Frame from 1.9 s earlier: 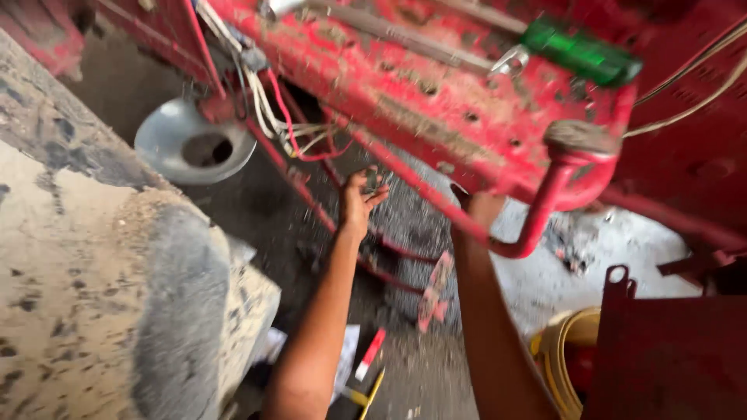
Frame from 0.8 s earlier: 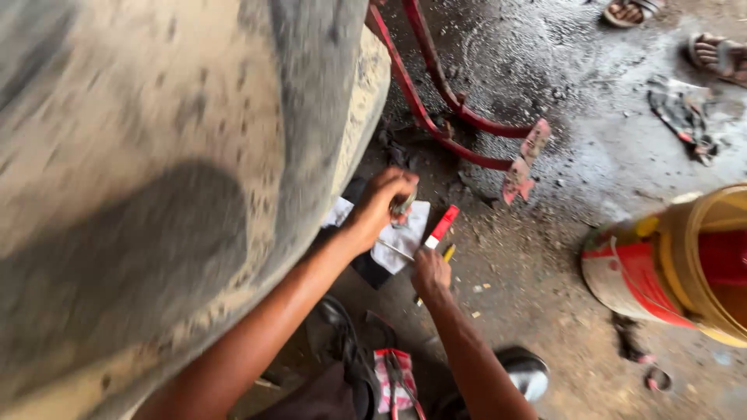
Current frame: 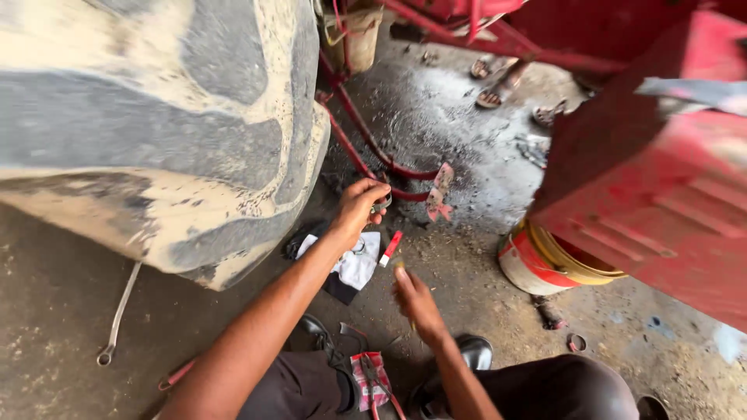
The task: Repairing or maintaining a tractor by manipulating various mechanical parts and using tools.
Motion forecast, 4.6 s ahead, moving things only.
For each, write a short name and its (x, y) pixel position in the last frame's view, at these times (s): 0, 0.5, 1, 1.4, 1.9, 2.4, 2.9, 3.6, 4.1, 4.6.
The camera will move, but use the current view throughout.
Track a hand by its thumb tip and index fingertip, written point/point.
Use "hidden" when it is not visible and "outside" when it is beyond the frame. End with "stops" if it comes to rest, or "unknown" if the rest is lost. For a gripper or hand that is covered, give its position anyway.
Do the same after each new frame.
T-handle socket wrench with yellow handle: (403, 286) (485, 338) (451, 314) (454, 314) (454, 313) (451, 308) (451, 300) (541, 318) (485, 278) (499, 324)
metal hose clamp: (381, 202) (372, 191) (373, 191) (372, 181) (375, 183) (372, 178) (384, 182) (404, 241) (390, 236) (375, 222)
left hand: (385, 187)/(386, 192) (365, 166)/(376, 182) (359, 158)/(373, 177) (359, 152)/(374, 168) (364, 153)/(379, 169) (360, 151)/(376, 166) (376, 157)/(391, 167) (390, 225)/(412, 242) (380, 223)/(398, 236) (361, 208)/(380, 222)
right hand: (401, 269)/(390, 277) (509, 347)/(490, 316) (473, 327)/(457, 302) (471, 329)/(455, 302) (468, 328)/(454, 301) (474, 325)/(456, 300) (485, 312)/(460, 298) (588, 222)/(618, 192) (517, 179)/(490, 171) (503, 166)/(502, 133)

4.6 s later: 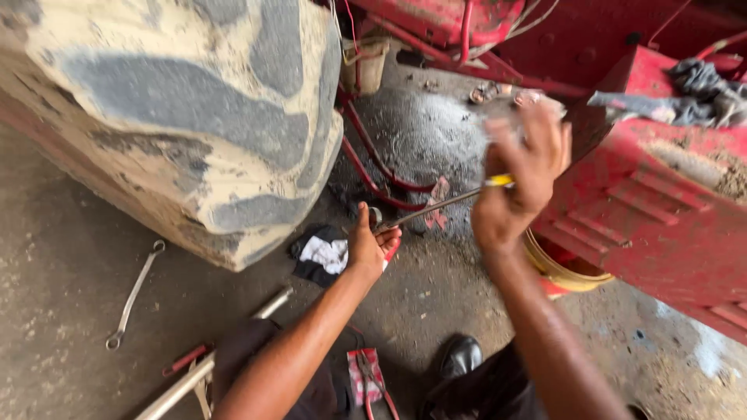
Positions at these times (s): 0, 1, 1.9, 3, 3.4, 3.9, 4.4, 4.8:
T-handle socket wrench with yellow handle: (455, 199) (452, 184) (437, 217) (474, 179) (484, 201) (465, 188) (465, 185) (450, 191)
metal hose clamp: (373, 218) (366, 216) (380, 235) (389, 229) (394, 220) (382, 210) (393, 221) (399, 226)
left hand: (361, 204)/(378, 218) (351, 205)/(370, 213) (369, 219)/(386, 237) (378, 216)/(392, 228) (379, 203)/(391, 219) (366, 195)/(379, 213) (381, 205)/(392, 222) (387, 212)/(405, 226)
right hand: (481, 150)/(478, 121) (557, 146)/(536, 120) (430, 161)/(415, 142) (566, 154)/(534, 153) (479, 182)/(466, 176) (551, 149)/(530, 144) (491, 147)/(486, 141) (466, 143)/(472, 126)

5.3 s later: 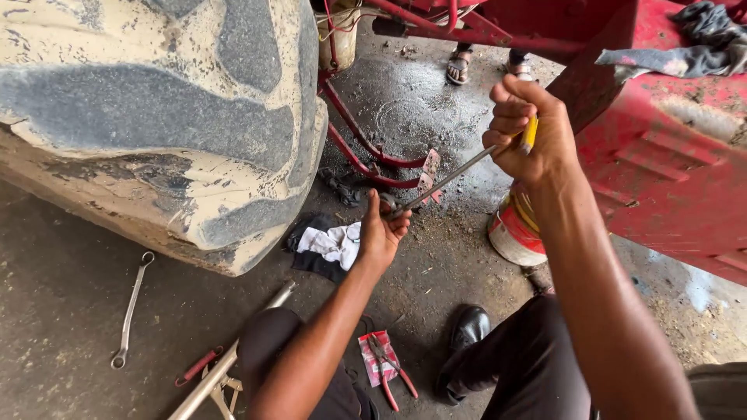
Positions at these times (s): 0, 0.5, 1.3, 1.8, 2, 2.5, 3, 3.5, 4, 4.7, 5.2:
T-handle socket wrench with yellow handle: (469, 165) (473, 174) (469, 171) (468, 183) (463, 178) (444, 175) (465, 155) (478, 172) (476, 233) (515, 290) (401, 289)
metal hose clamp: (385, 207) (388, 210) (385, 203) (384, 212) (390, 213) (395, 222) (396, 213) (377, 191) (369, 192) (351, 185) (380, 178)
left hand: (370, 192)/(386, 207) (373, 197)/(390, 212) (369, 189)/(388, 202) (371, 196)/(383, 213) (377, 198)/(392, 215) (384, 205)/(394, 222) (384, 197)/(399, 212) (364, 174)/(378, 192) (360, 174)/(365, 174) (359, 172)/(353, 166) (374, 182)/(377, 159)
right hand: (517, 79)/(505, 88) (481, 133)/(471, 120) (543, 58)/(533, 63) (459, 114)/(456, 100) (478, 109)/(476, 90) (421, 127)/(411, 120) (544, 144)/(521, 129) (569, 94)/(553, 109) (542, 207)/(515, 213) (514, 240)/(501, 240) (343, 269)/(343, 263)

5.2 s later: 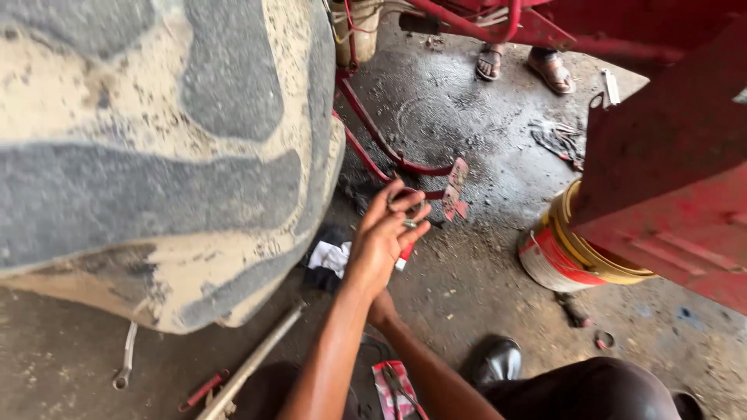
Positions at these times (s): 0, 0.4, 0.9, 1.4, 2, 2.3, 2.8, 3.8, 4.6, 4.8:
T-handle socket wrench with yellow handle: (424, 318) (368, 308) (368, 308) (368, 308) (368, 308) (368, 308) (368, 308) (368, 308) (378, 302) (384, 294)
metal hose clamp: (404, 207) (373, 211) (433, 154) hidden hidden hidden hidden hidden hidden hidden
metal hose clamp: hidden hidden hidden hidden hidden hidden hidden (361, 278) (375, 237) (387, 218)
left hand: (397, 212)/(401, 183) (369, 201)/(379, 190) (428, 137)/(436, 141) (399, 77)/(401, 75) (410, 77)/(416, 78) (431, 85)/(438, 87) (430, 161)/(428, 164) (368, 281)/(366, 281) (377, 237)/(374, 234) (385, 211)/(381, 209)
right hand: (358, 289)/(358, 282) (413, 224)/(401, 213) (439, 141)/(435, 139) (447, 81)/(454, 67) (446, 72)/(450, 58) (450, 82)/(456, 65) (444, 188)/(431, 171) (404, 292)/(405, 294) (373, 326)/(366, 319) (384, 305)/(381, 300)

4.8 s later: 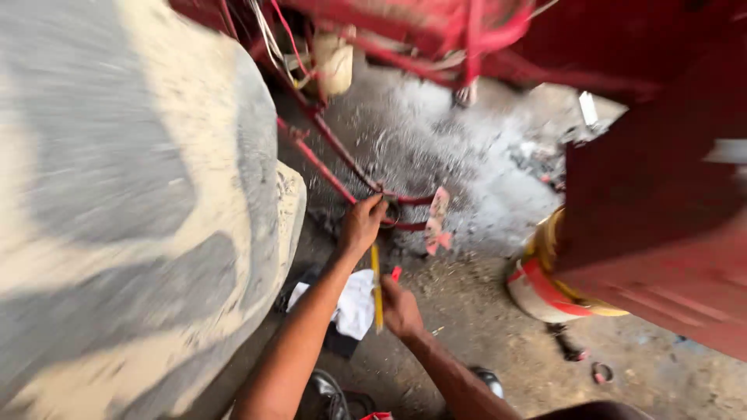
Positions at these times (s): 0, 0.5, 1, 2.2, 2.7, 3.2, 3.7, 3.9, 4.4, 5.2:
T-handle socket wrench with yellow handle: (378, 286) (502, 275) (539, 290) (499, 274) (506, 281) (506, 278) (500, 281) (498, 290) (513, 294) (535, 272)
metal hose clamp: (388, 210) (398, 213) (396, 205) (401, 204) (402, 208) (402, 208) (403, 210) (398, 209) (399, 216) (433, 266)
left hand: (385, 203)/(382, 200) (392, 189)/(410, 195) (398, 176)/(400, 196) (407, 174)/(404, 203) (408, 178)/(407, 203) (409, 175)/(407, 203) (410, 178)/(407, 208) (403, 179)/(398, 207) (405, 190)/(393, 218) (445, 238)/(442, 260)
right hand: (377, 296)/(375, 291) (483, 276)/(479, 285) (588, 308)/(567, 295) (549, 299)/(531, 284) (554, 315)/(543, 292) (557, 315)/(544, 291) (554, 324)/(545, 296) (558, 354)/(531, 307) (544, 343)/(527, 327) (588, 206)/(620, 164)

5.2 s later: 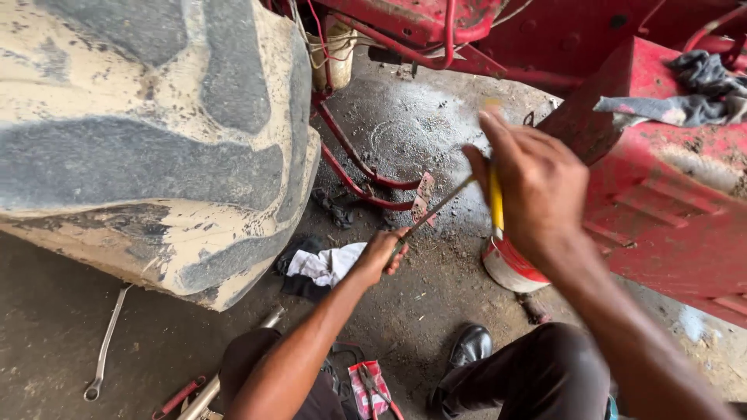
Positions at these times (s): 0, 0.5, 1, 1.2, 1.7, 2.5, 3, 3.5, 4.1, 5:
T-handle socket wrench with yellow handle: (453, 194) (444, 252) (426, 268) (435, 266) (419, 279) (391, 304) (406, 299) (407, 298) (410, 295) (409, 302)
metal hose clamp: (397, 250) (352, 200) (349, 220) (351, 213) (353, 210) (343, 215) (363, 209) (360, 208) (346, 206) (363, 201)
left hand: (405, 226)/(404, 244) (352, 181)/(355, 202) (352, 206)/(353, 212) (348, 199)/(352, 198) (338, 187)/(345, 183) (322, 188)/(340, 197) (342, 185)/(362, 192) (340, 188)/(361, 195) (326, 189)/(343, 193) (345, 184)/(367, 184)
right hand: (472, 141)/(483, 114) (493, 252)/(491, 248) (458, 293)/(473, 252) (476, 285)/(457, 324) (453, 304)/(432, 320) (438, 306)/(427, 280) (449, 342)/(430, 349) (451, 348)/(436, 361) (442, 344)/(461, 321) (449, 329)/(433, 358)

